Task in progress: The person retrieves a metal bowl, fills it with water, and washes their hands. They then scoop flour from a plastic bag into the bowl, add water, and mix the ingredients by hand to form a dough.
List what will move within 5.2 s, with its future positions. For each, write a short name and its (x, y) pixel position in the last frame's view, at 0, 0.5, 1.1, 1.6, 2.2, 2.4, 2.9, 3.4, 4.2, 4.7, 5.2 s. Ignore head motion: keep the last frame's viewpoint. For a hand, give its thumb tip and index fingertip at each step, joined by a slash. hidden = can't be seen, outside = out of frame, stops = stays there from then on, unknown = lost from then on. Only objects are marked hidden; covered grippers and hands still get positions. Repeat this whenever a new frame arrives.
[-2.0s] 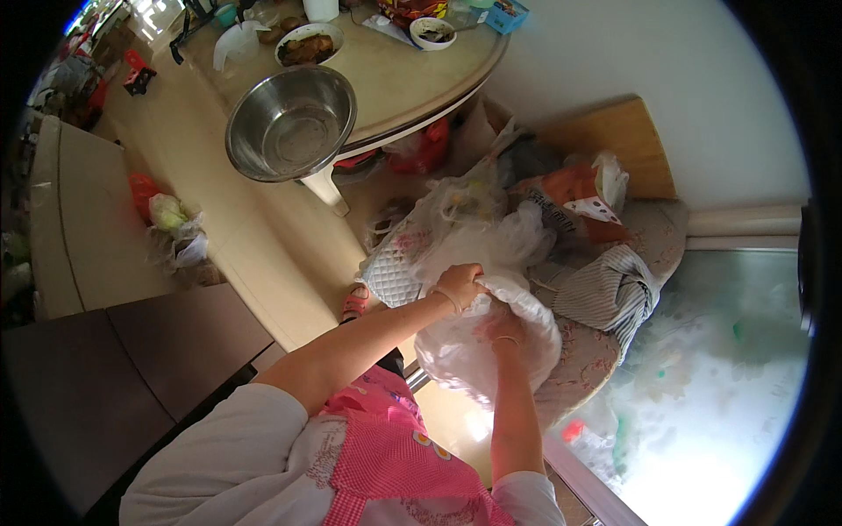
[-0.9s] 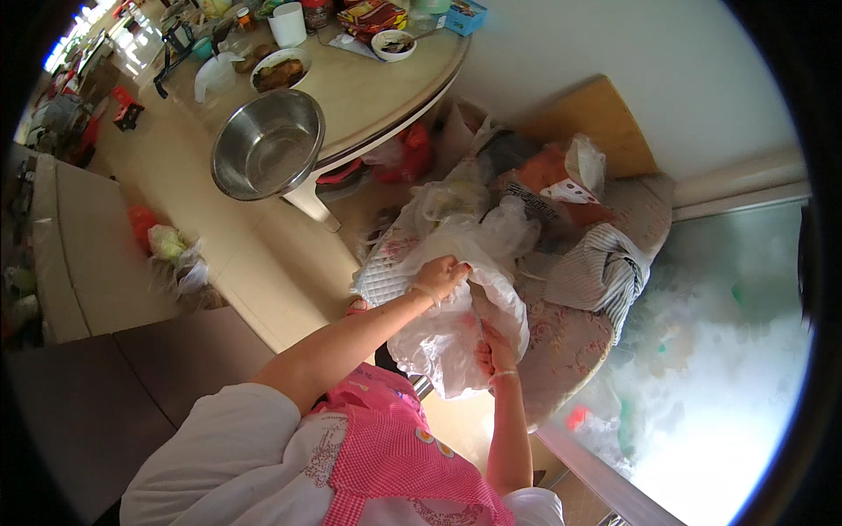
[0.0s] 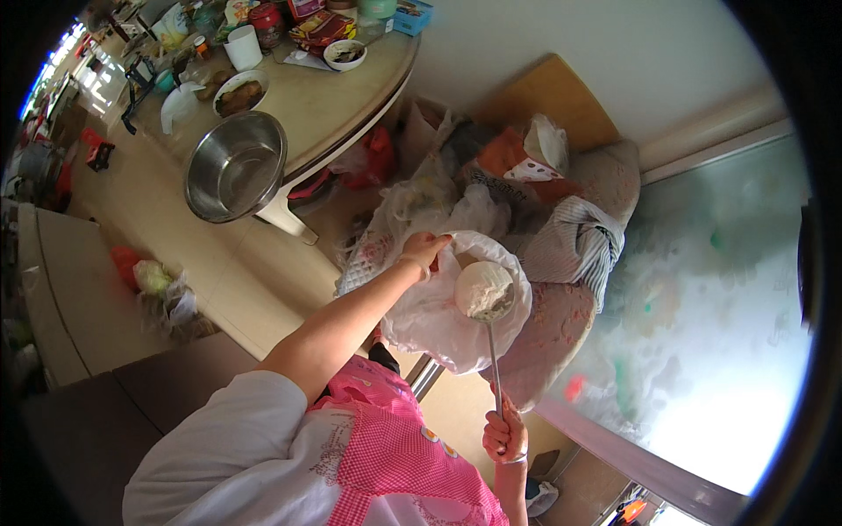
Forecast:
long-handled metal ladle: (487, 302) (347, 177) (236, 165) (257, 141) (473, 307) (474, 315) hidden hidden (486, 354) (476, 316) (454, 310)
white plastic flour bag: (458, 302) (435, 328) (431, 330) (430, 334) (454, 305) (455, 311) (437, 319) (438, 315) (449, 314) (445, 302) (438, 307)
left hand: (448, 235)/(443, 249) (433, 270)/(428, 279) (426, 280)/(423, 287) (427, 270)/(427, 279) (451, 242)/(447, 253) (449, 251)/(445, 260) (441, 277)/(439, 281) (445, 270)/(442, 276) (453, 254)/(448, 260) (444, 238)/(444, 245) (445, 243)/(444, 247)
right hand: (510, 406)/(496, 388) (440, 306)/(419, 282) (306, 211)/(296, 188) (344, 212)/(333, 199) (498, 403)/(494, 386) (480, 350)/(482, 340) (456, 297)/(457, 301) (457, 284)/(454, 288) (494, 367)/(487, 352) (512, 412)/(497, 395) (503, 407)/(486, 393)

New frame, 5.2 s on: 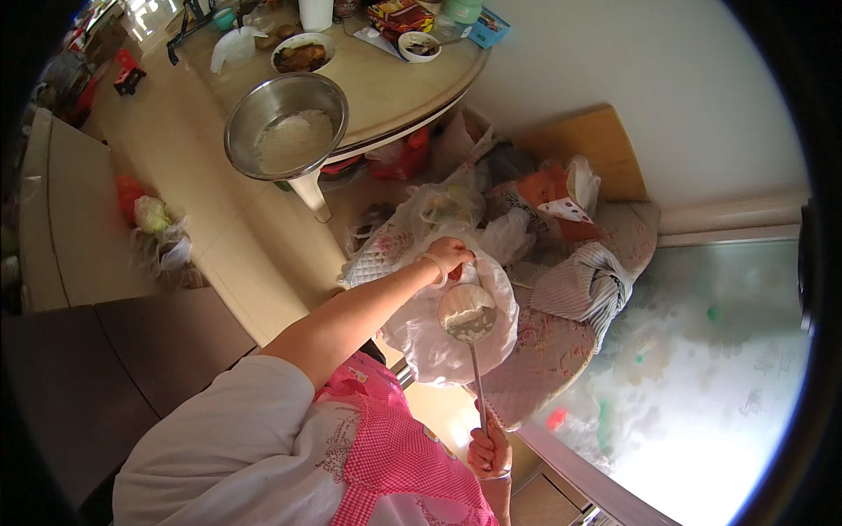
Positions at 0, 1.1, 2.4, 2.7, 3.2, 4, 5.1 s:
long-handled metal ladle: (468, 322) (286, 120) hidden hidden hidden hidden (463, 362)
white plastic flour bag: (450, 316) (439, 338) (463, 314) (471, 307) (475, 299) (467, 300) (460, 294)
left hand: (472, 256)/(469, 259) (447, 277)/(456, 275) (466, 272)/(457, 262) (388, 311)/(388, 304) (451, 324)/(434, 292) (460, 315)/(451, 279) (451, 285)/(445, 279)
right hand: (495, 423)/(482, 406) (358, 201)/(348, 171) (469, 303)/(483, 298) (468, 303)/(483, 298) (472, 299)/(472, 303) (484, 378)/(480, 366) (467, 394)/(460, 379)

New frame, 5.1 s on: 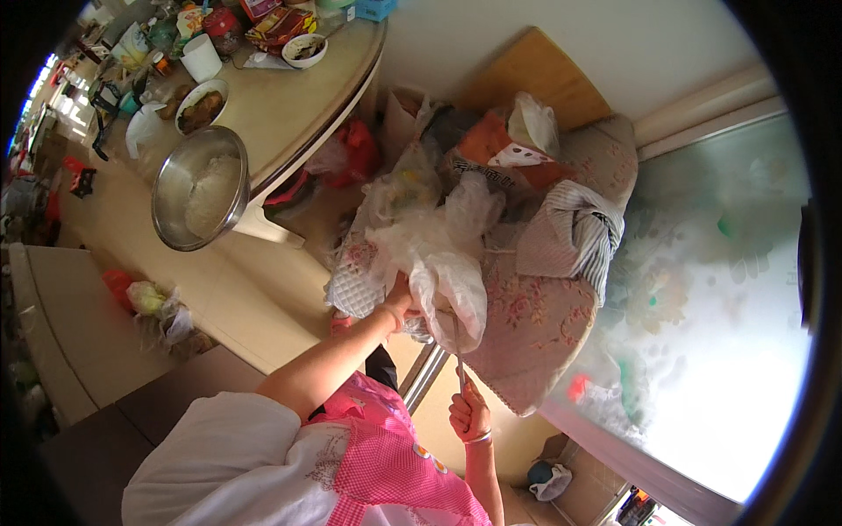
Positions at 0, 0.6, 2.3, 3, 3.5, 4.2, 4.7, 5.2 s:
stainless steel mixing bowl: (200, 188) (200, 188) (200, 188) (200, 188) (200, 188) (200, 188) (211, 189) (339, 372)
long-handled metal ladle: (458, 355) (461, 320) (461, 315) (451, 314) (516, 307) (502, 271) (447, 316) (400, 410)
white plastic flour bag: (438, 283) (454, 275) (444, 281) (431, 264) (462, 262) (437, 268) stops
left hand: (424, 278)/(419, 272) (438, 263)/(441, 264) (404, 273)/(410, 271) (398, 266)/(404, 259) (481, 240)/(477, 217) (328, 243)/(340, 241) (221, 224)/(229, 224) (306, 400)/(307, 388)
right hand: (471, 387)/(460, 373) (457, 358)/(458, 348) (462, 363)/(461, 349) (475, 422)/(467, 403) (508, 421)/(505, 400) (510, 394)/(504, 371) (470, 441)/(464, 418) (468, 481)/(454, 468)

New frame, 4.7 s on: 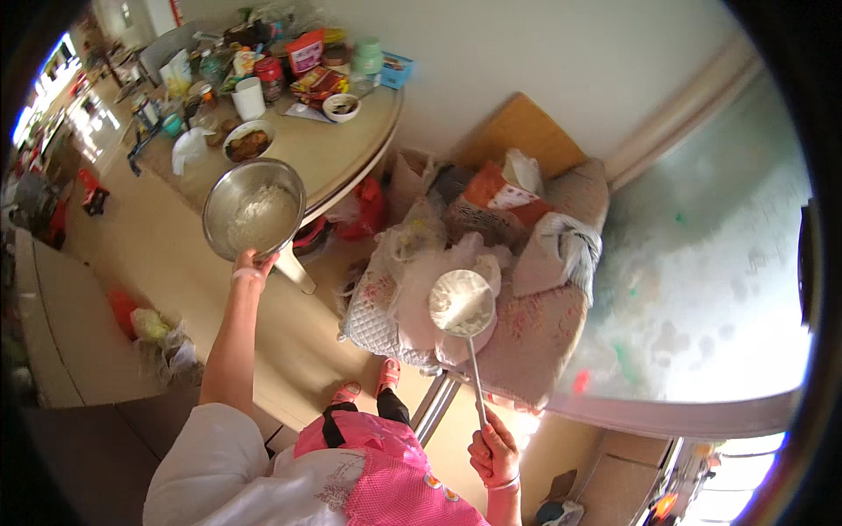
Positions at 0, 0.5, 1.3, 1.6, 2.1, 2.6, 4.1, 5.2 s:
stainless steel mixing bowl: (254, 210) (355, 379) (596, 444) (652, 426) (685, 403) (680, 392) (694, 391) (694, 391)
long-handled metal ladle: (463, 313) (423, 403) (632, 461) (674, 447) (694, 419) (690, 402) (697, 392) (697, 392)
left hand: (256, 245)/(264, 246) (322, 414)/(323, 403) (572, 458)/(571, 454) (633, 435)/(632, 434) (674, 410)/(672, 407) (672, 400)/(669, 398) (687, 399)/(683, 402) (688, 398)/(686, 403)
right hand: (491, 427)/(482, 408) (489, 481)/(474, 469) (607, 517)/(607, 506) (649, 492)/(647, 484) (675, 454)/(673, 450) (678, 437)/(676, 434) (682, 418)/(679, 419) (680, 419)/(677, 419)

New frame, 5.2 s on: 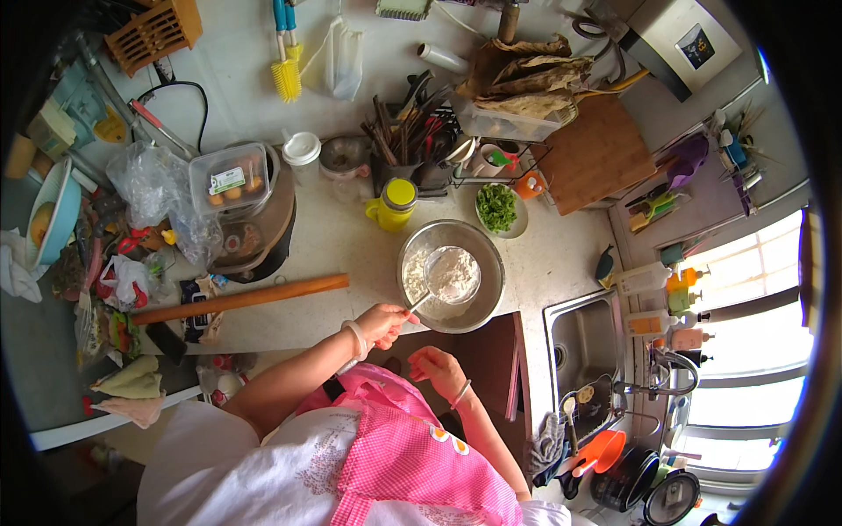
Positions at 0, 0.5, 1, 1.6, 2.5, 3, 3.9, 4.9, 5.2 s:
long-handled metal ladle: (449, 279) (437, 269) (267, 263) (279, 237) (489, 305) (447, 325) (458, 323) (434, 344) (439, 340)
yellow lidded mug: (395, 204) (395, 204) (395, 204) (424, 219) (647, 445) (632, 425) (643, 433) stops
orange plastic water scoop: (603, 451) (603, 451) (603, 451) (603, 451) (603, 451) (603, 451) (615, 437) (604, 439) (601, 436)
left hand: (408, 312)/(417, 321) (381, 320)/(396, 322) (247, 327)/(263, 324) (249, 299)/(265, 297) (449, 364)/(463, 361) (419, 394)/(430, 381) (430, 389)/(443, 378) (419, 408)/(434, 398) (424, 404)/(438, 393)
right hand: (419, 360)/(412, 361) (433, 357)/(418, 366) (366, 209)/(369, 209) (420, 247)/(404, 252) (644, 449)/(637, 448) (629, 427)/(622, 429) (612, 439)/(616, 433) (614, 407)/(620, 405) (611, 399)/(616, 390)

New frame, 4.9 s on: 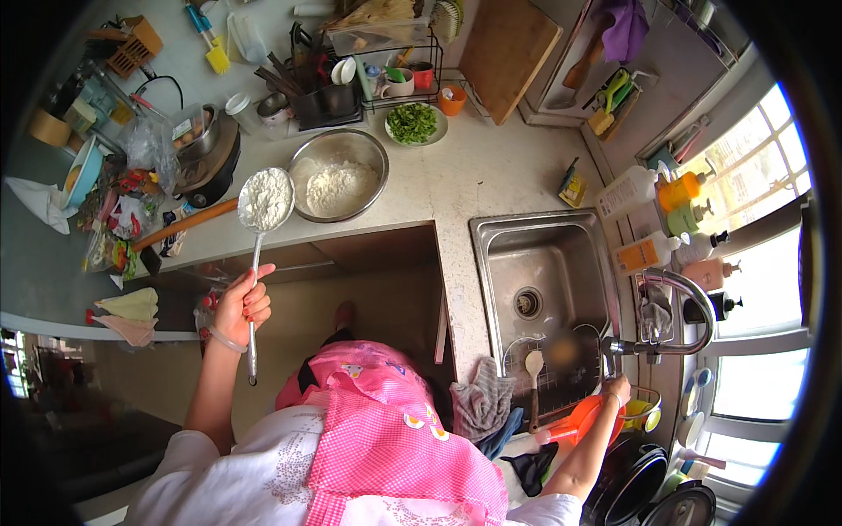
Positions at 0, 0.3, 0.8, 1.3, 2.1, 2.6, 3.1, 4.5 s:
long-handled metal ladle: (264, 209) (268, 205) (277, 198) (268, 195) (282, 208) (247, 208) (209, 205) (145, 267)
orange plastic water scoop: (588, 421) (589, 417) (586, 437) (588, 431) (577, 434) (577, 434) hidden hidden
left hand: (251, 272)/(271, 269) (255, 268)/(275, 265) (255, 261)/(275, 257) (243, 250)/(262, 249) (262, 267)/(283, 266) (231, 266)/(246, 265) (196, 255)/(207, 255) (145, 312)/(151, 305)
right hand: (608, 380)/(617, 378) (608, 370)/(616, 359) (610, 394)/(624, 377) (579, 406)/(584, 393) (664, 412)/(668, 394) (553, 316)/(556, 305) (374, 276)/(378, 279) (202, 232)/(200, 225)

